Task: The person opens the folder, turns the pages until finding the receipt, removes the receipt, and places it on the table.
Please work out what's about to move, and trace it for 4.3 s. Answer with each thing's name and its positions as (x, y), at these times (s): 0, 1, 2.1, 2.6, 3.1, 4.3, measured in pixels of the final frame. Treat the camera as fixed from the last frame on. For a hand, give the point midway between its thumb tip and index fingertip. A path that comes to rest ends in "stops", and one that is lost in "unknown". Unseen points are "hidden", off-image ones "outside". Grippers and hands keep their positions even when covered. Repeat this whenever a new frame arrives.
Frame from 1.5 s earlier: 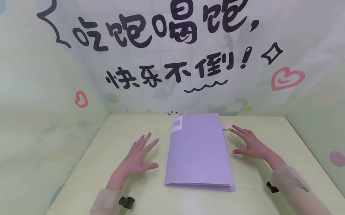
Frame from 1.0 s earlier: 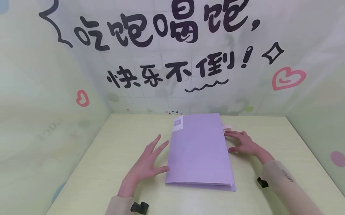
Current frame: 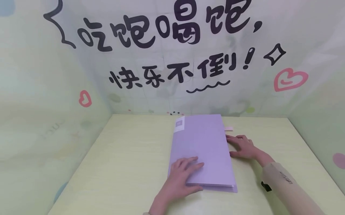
purple folder: (201, 152) (200, 149) (188, 151) (180, 151) (174, 152) (171, 153)
left hand: (198, 176) (193, 176) (164, 164) (150, 157) (136, 150) (103, 162)

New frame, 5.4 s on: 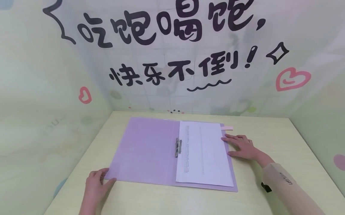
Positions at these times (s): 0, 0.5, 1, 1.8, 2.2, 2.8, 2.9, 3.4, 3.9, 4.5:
left hand: (107, 174) (113, 171) stops
right hand: (220, 146) (220, 145) (220, 145) (216, 131) (215, 136) (215, 138) (214, 138) (214, 138) (213, 135) (212, 132)

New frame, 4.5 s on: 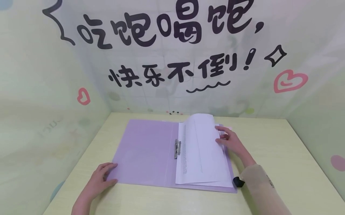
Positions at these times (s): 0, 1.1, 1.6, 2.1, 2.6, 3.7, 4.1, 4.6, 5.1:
white printed page: (202, 148) (203, 144) (195, 143) (181, 144) (171, 145) (159, 150) (157, 152) stops
right hand: (211, 133) (202, 120) (186, 115) (166, 116) (153, 116) (140, 136) (141, 140) stops

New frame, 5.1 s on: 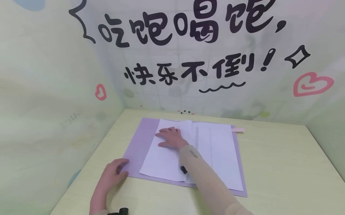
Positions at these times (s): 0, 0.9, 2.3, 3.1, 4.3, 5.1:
left hand: (124, 166) (148, 170) (147, 173) stops

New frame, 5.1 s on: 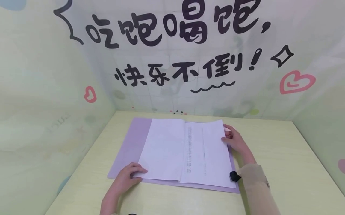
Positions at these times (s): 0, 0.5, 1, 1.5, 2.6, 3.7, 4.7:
white printed page: (207, 153) (207, 153) (207, 151) (207, 149) (198, 143) (171, 147) (160, 150)
right hand: (218, 131) (219, 131) (220, 128) (217, 128) (204, 115) (162, 114) (148, 131)

